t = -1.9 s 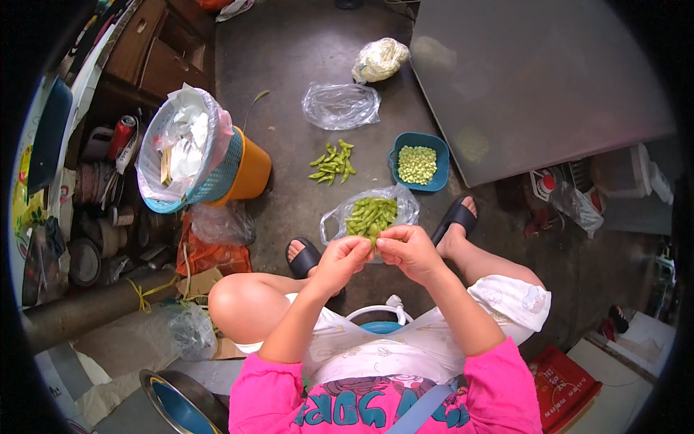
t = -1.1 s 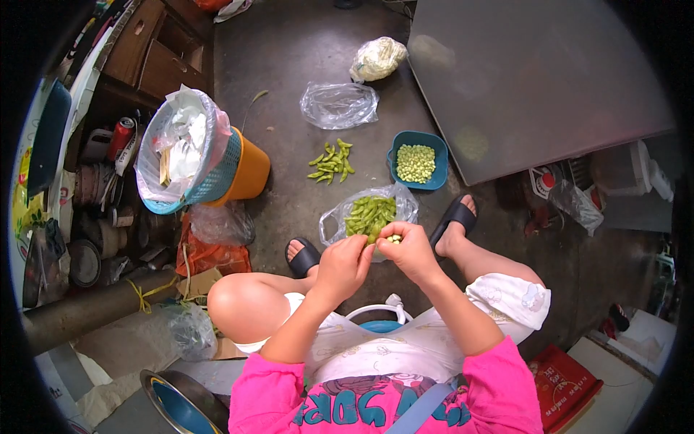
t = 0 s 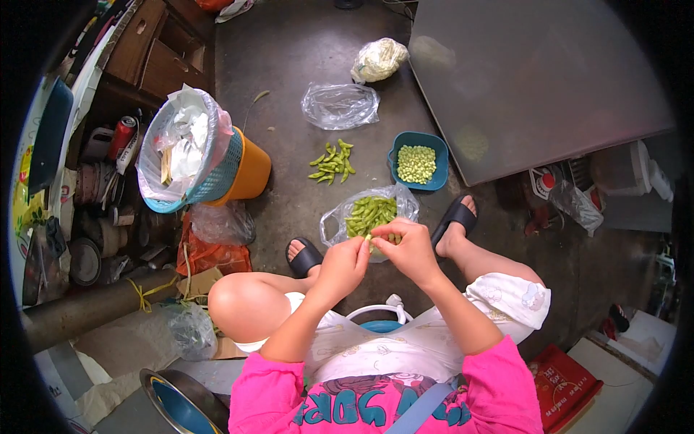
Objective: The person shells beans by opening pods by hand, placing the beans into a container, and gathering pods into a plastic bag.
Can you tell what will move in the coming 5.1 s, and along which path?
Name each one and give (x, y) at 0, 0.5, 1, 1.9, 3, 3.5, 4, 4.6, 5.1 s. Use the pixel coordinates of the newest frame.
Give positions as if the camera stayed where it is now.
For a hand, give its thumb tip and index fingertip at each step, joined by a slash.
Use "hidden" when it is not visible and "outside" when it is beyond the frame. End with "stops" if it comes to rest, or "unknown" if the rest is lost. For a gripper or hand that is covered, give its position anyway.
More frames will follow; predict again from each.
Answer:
handful of shelled beans: (395, 238) (396, 229) (397, 220) (421, 191) hidden hidden hidden hidden hidden
left hand: (367, 244)/(363, 251) (369, 248)/(364, 251) (362, 229)/(360, 230) (400, 258)/(409, 243) (341, 218)/(345, 218) (343, 220)/(324, 210) (343, 209)/(344, 211) (328, 202)/(324, 203) (354, 211)/(348, 194)
right hand: (377, 241)/(378, 234) (371, 241)/(368, 241) (403, 210)/(389, 208) (426, 178)/(421, 177) (397, 214)/(403, 202) (407, 204)/(402, 208) (410, 201)/(401, 205) (406, 199)/(410, 192) (381, 211)/(382, 189)

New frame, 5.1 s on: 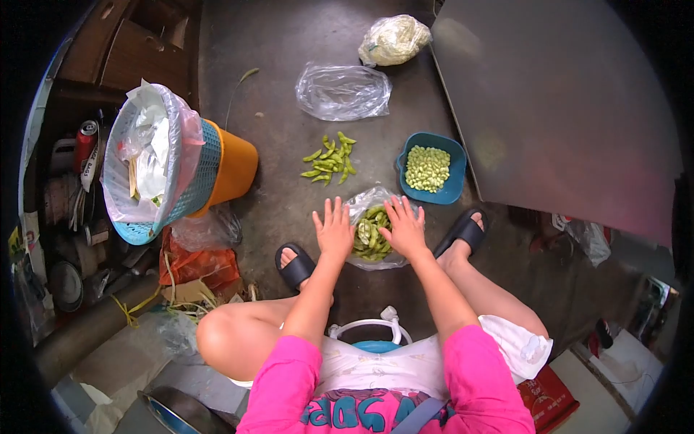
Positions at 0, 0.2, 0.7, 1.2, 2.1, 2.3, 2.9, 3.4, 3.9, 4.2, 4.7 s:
bunch of green bean pods: (329, 167) (329, 167) (329, 167) (329, 168) (316, 164) (314, 166) (322, 214) (335, 258) (334, 202) (318, 198) (326, 201)
left hand: (354, 226)/(348, 205) (351, 213)/(341, 194) (319, 173)/(305, 172) (320, 164)/(320, 162) (319, 160)/(317, 157) (322, 164)/(319, 156) (331, 217)/(327, 199) (353, 289)/(353, 266) (348, 218)/(345, 209) (317, 191)/(318, 185) (323, 195)/(331, 184)
right hand: (385, 229)/(389, 204) (373, 217)/(381, 196) (340, 174)/(339, 154) (335, 167)/(331, 153) (324, 186)/(319, 168) (327, 195)/(321, 173) (376, 229)/(380, 216) (393, 307)/(397, 295) (345, 197)/(352, 175) (363, 166)/(365, 166) (361, 184)/(360, 168)

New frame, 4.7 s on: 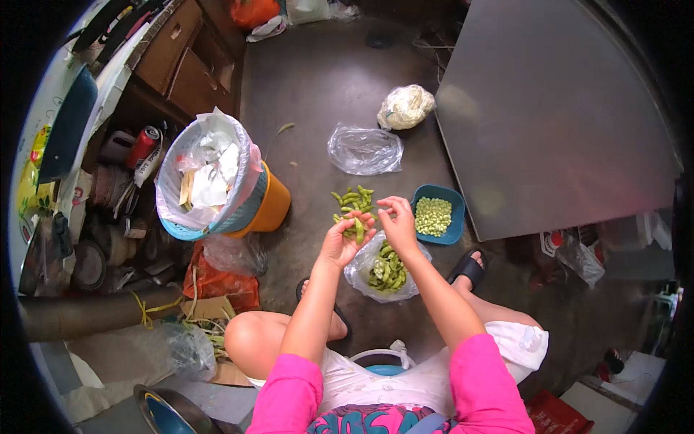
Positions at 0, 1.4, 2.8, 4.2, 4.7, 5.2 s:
bunch of green bean pods: (352, 228) (384, 292) (391, 283) (383, 304) (388, 314) (395, 298)
green bean pod: hidden hidden (406, 275) (400, 303) (405, 318) (409, 286)
left hand: (352, 220)/(359, 212) (371, 258)/(394, 267) (403, 280)/(404, 274) (399, 312)/(393, 310) (405, 323)/(398, 323) (404, 296)/(402, 286)
right hand: (380, 214)/(380, 202) (407, 296)/(400, 288) (417, 284)/(411, 280) (408, 305)/(399, 300) (413, 319)/(406, 314) (416, 285)/(412, 282)

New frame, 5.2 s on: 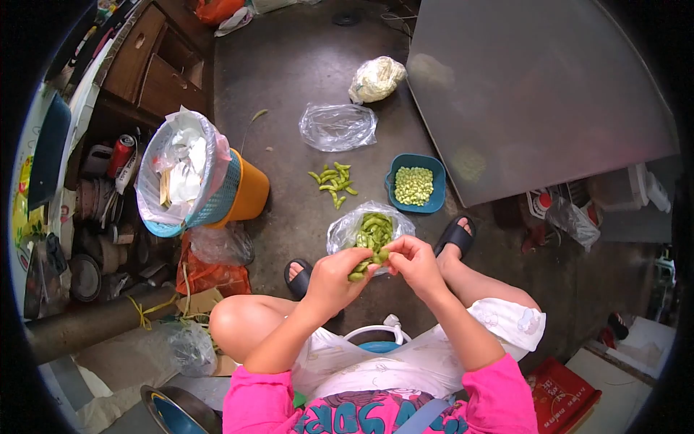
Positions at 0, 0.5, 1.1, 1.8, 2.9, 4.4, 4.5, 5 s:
bunch of green bean pods: (360, 269) (351, 272) (363, 282) (349, 269) (349, 283) (350, 278) (350, 279) (359, 275)
green bean pod: (381, 257) (375, 270) (375, 273) (375, 261) hidden hidden hidden hidden
left hand: (375, 268)/(371, 257) (368, 274)/(367, 270) (373, 284)/(367, 276) (371, 271)/(371, 272) (369, 275)/(374, 281) (369, 269)/(373, 272) (368, 273)/(372, 274) (375, 272)/(370, 263)
right hand: (389, 256)/(385, 252) (381, 271)/(378, 266) (381, 271)/(380, 266) (381, 261)/(376, 257) (384, 277)/(382, 277) (381, 269)/(374, 263) (381, 272)/(377, 267) (383, 266)/(381, 262)

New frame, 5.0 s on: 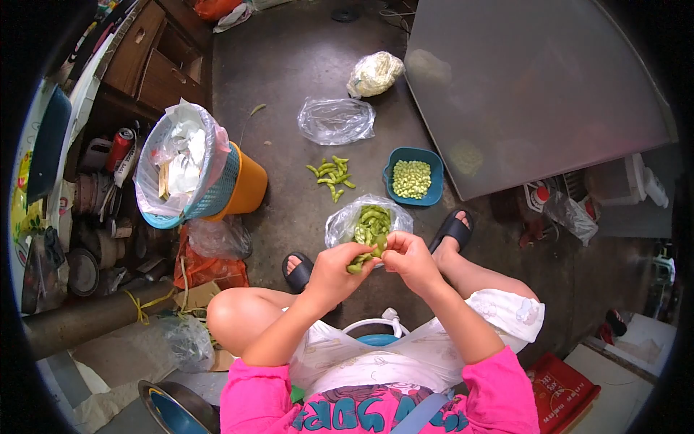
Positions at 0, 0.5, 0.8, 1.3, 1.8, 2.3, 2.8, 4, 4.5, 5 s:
bunch of green bean pods: (358, 264) (360, 269) (354, 263) (344, 253) (344, 253) (352, 266) (354, 268) (347, 243) (357, 267) (362, 263)
green bean pod: (378, 250) (373, 254) (371, 251) (367, 256) (365, 252) (364, 256) (367, 262) hidden hidden hidden
left hand: (374, 260)/(369, 251) (371, 268)/(368, 255) (367, 262)/(365, 254) (362, 253)/(363, 254) (364, 251)/(364, 254) (363, 266)/(361, 256) (364, 270)/(364, 263) (364, 241)/(363, 240) (365, 244)/(373, 251) (370, 254)/(377, 247)
right hand: (381, 254)/(379, 251) (376, 258)/(375, 255) (378, 253)/(375, 253) (372, 254)/(371, 252) (375, 258)/(376, 244) (372, 261)/(372, 250) (374, 265)/(373, 256) (392, 238)/(383, 238) (374, 249)/(370, 245) (379, 246)/(375, 245)

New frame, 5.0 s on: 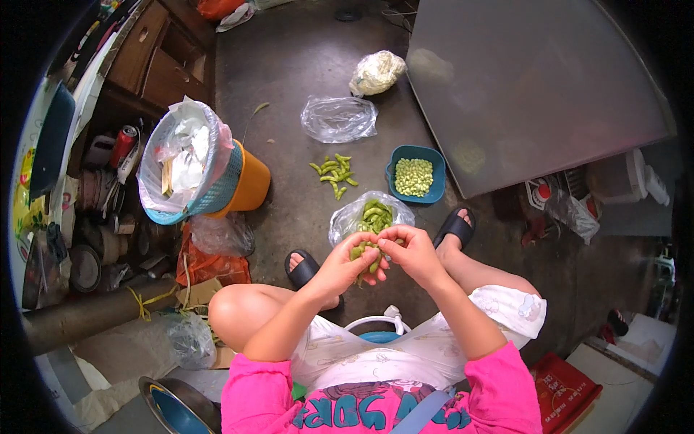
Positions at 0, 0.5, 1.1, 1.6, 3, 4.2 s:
bunch of green bean pods: (364, 257) (356, 259) (354, 256) (351, 260) (358, 265) (349, 256)
left hand: (373, 248)/(380, 242) (372, 254)/(374, 237) (379, 259)/(373, 245) (375, 258)/(371, 248) (373, 257)/(371, 247) (367, 260)/(367, 257)

